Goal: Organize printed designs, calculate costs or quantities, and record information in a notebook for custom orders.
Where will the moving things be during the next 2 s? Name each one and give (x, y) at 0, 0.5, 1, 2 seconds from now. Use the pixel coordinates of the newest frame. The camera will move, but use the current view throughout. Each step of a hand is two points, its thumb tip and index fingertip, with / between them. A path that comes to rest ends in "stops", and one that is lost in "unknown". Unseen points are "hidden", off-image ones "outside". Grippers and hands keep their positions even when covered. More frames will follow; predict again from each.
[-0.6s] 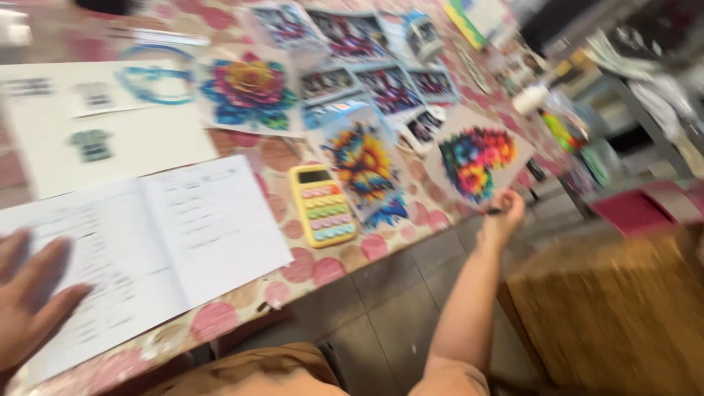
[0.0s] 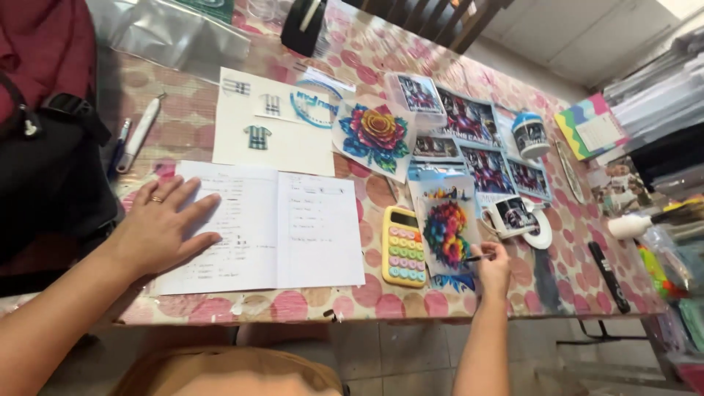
rose design print: (374, 137) (374, 137) (386, 126) (393, 147)
orange and green floral print: hidden hidden (380, 148) (375, 186)
left hand: (217, 238)/(216, 197) (314, 191)/(329, 170) (342, 129)/(353, 124) (338, 203)/(352, 198)
right hand: (473, 247)/(481, 247) (459, 241)/(482, 234) (475, 240)/(499, 236) (490, 237)/(505, 236)

